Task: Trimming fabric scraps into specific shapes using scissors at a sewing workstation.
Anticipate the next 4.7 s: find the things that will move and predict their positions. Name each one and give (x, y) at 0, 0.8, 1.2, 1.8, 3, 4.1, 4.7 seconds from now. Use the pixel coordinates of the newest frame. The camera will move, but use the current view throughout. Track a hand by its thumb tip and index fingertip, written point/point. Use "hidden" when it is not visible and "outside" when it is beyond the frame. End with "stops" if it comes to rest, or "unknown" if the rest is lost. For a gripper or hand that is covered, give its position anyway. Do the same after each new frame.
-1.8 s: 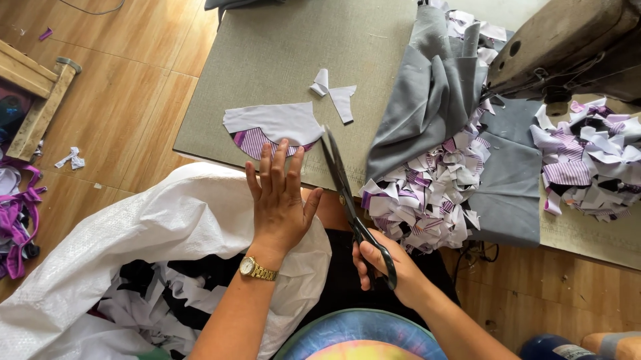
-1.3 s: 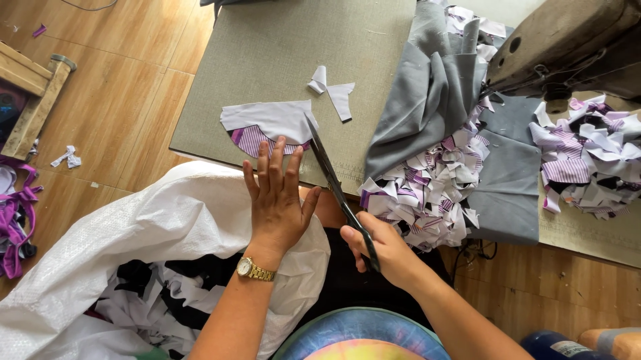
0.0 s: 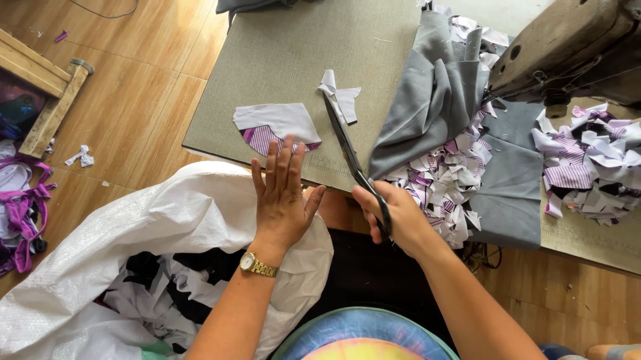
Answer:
large black scissors: (356, 168) (337, 197) (341, 195) (327, 170) (326, 202) (321, 188) (307, 167)
white and purple striped fabric piece: (275, 125) (273, 130) (276, 129) (275, 128) (260, 129) stops
left hand: (325, 186)/(302, 146) (312, 201)/(292, 153) (310, 202)/(294, 151) (310, 201)/(296, 150) (294, 206)/(275, 153) stops
right hand: (353, 193)/(366, 214) (341, 231)/(358, 248) (339, 224)/(358, 240) (320, 195)/(343, 214) (327, 236)/(348, 250) (316, 219)/(340, 236) (299, 195)/(325, 213)

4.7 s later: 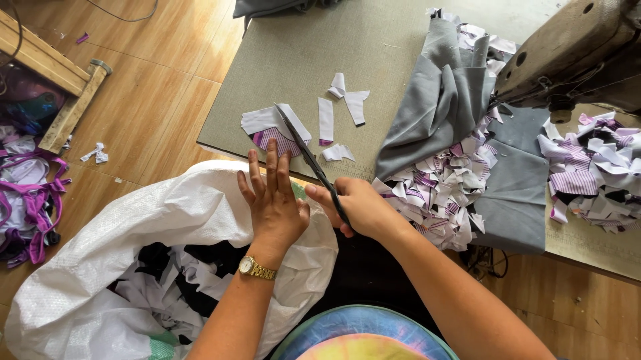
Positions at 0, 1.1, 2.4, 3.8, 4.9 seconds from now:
large black scissors: (314, 167) (336, 206) (320, 180) (331, 214) (312, 180)
left hand: (298, 207)/(287, 153) (291, 198)/(289, 156) (293, 198)/(289, 157) (283, 191)/(276, 149) (283, 195)/(279, 152)
right hand: (306, 193)/(331, 212) (338, 236)/(355, 250) (310, 207)/(333, 223) (337, 240)/(352, 255) (304, 207)/(327, 221)

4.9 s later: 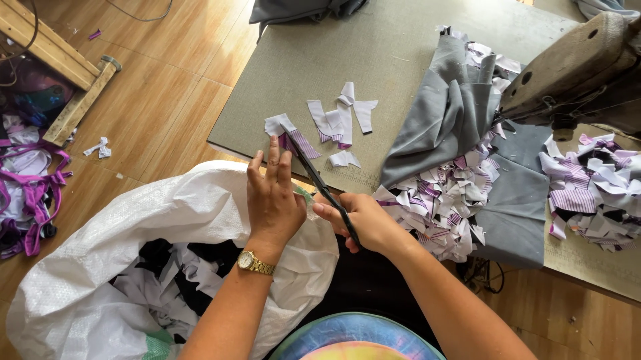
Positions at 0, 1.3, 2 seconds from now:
large black scissors: (319, 183) (443, 189) (447, 166)
left hand: (289, 196)/(288, 153) (358, 109)/(345, 102) (581, 205)/(551, 202)
right hand: (311, 209)/(333, 224) (447, 227)/(456, 232) (451, 222)/(461, 232)

